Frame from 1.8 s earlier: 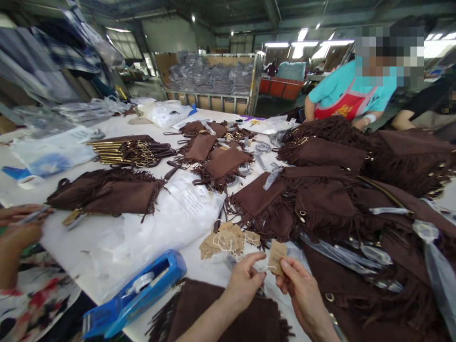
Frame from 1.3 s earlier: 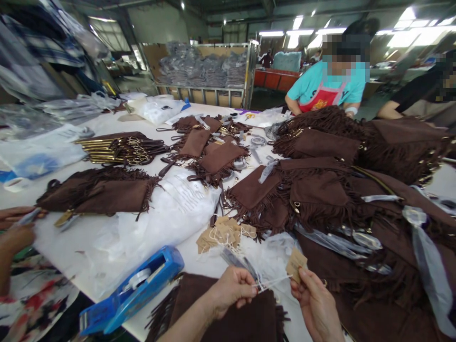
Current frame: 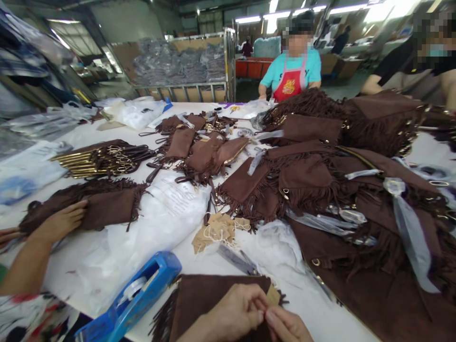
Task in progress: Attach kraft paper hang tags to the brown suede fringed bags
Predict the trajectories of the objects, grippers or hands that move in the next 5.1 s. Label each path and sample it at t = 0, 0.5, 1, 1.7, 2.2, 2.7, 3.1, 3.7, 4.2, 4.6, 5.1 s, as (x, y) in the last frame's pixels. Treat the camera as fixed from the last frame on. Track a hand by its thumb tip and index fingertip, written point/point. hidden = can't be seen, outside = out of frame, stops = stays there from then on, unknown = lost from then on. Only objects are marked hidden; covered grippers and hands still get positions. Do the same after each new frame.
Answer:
kraft paper hang tag: (273, 296) (295, 294) (290, 295) (287, 294) (285, 294) stops
brown suede fringed bag: (214, 307) (220, 309) (220, 320) (220, 324) (220, 327) (221, 329) (221, 329) stops
left hand: (260, 317)/(270, 313) (272, 297)/(269, 279) (260, 307)/(263, 298) unknown

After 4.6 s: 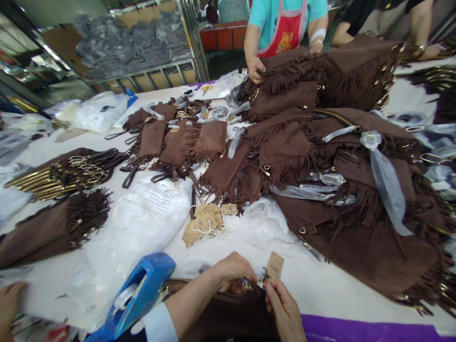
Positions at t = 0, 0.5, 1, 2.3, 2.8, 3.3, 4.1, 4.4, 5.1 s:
kraft paper hang tag: (274, 266) (275, 266) (278, 272) (281, 277) (281, 271) (281, 267) (282, 270) stops
left hand: (253, 282)/(257, 282) (254, 281)/(257, 281) (253, 280)/(257, 281) (254, 287)/(258, 288) (245, 267)/(245, 269) (255, 276)/(256, 276) (259, 279)/(259, 278) stops
right hand: (268, 286)/(262, 291) (265, 285)/(260, 290) (267, 295)/(259, 287) (269, 298)/(261, 294) (260, 276)/(256, 279) (258, 267)/(256, 279) (262, 274)/(260, 279) stops

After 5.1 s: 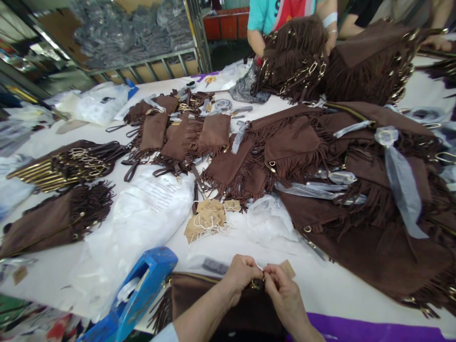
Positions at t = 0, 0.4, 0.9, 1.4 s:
kraft paper hang tag: (286, 271) (285, 297) (284, 303) (274, 290)
left hand: (264, 275)/(260, 275) (256, 267)/(254, 266) (255, 256)/(258, 260) (263, 254)/(259, 254)
right hand: (265, 274)/(263, 278) (278, 289)/(274, 294) (274, 280)/(274, 286) (273, 279)/(270, 280)

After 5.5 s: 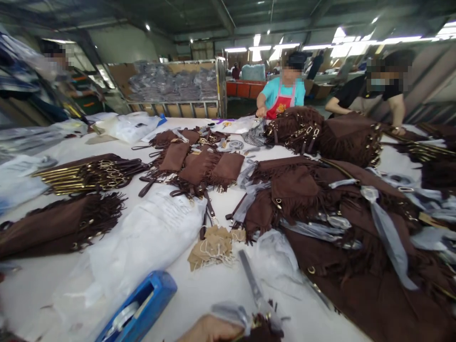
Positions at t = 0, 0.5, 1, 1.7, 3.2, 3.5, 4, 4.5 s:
brown suede fringed bag: (253, 332) (236, 334) (220, 314) (213, 322) (213, 322) (213, 331) (220, 332) (222, 337)
kraft paper hang tag: (238, 235) (238, 235) (234, 233) (269, 274) (263, 298) (265, 303) (273, 312) (277, 316)
left hand: outside outside (230, 329)/(240, 323) (260, 282)/(260, 285) (243, 315)/(252, 311) (250, 299)/(252, 287) (264, 300)/(262, 304) (259, 308)/(262, 313)

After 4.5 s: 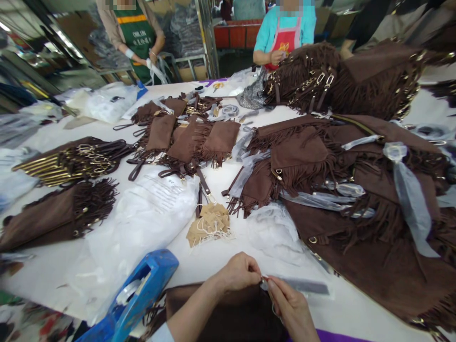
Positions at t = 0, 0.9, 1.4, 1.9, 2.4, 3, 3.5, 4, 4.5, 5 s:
kraft paper hang tag: (271, 295) hidden hidden hidden hidden hidden hidden (267, 272) (266, 272) (262, 264)
left hand: (256, 279)/(259, 282) (253, 276)/(260, 281) (255, 282)/(259, 288) (249, 266)/(253, 271) (255, 279)/(259, 288) (257, 281)/(257, 284) (247, 253)/(248, 259) (260, 266)/(256, 270) (255, 262)/(255, 266) (249, 258)/(249, 259)
right hand: (269, 280)/(261, 280) (270, 286)/(262, 285) (272, 291)/(261, 290) (265, 272)/(260, 275) (264, 287)/(259, 285) (265, 292)/(261, 287) (253, 271)/(257, 278) (257, 255)/(257, 263) (258, 261)/(261, 267) (272, 268)/(260, 270)

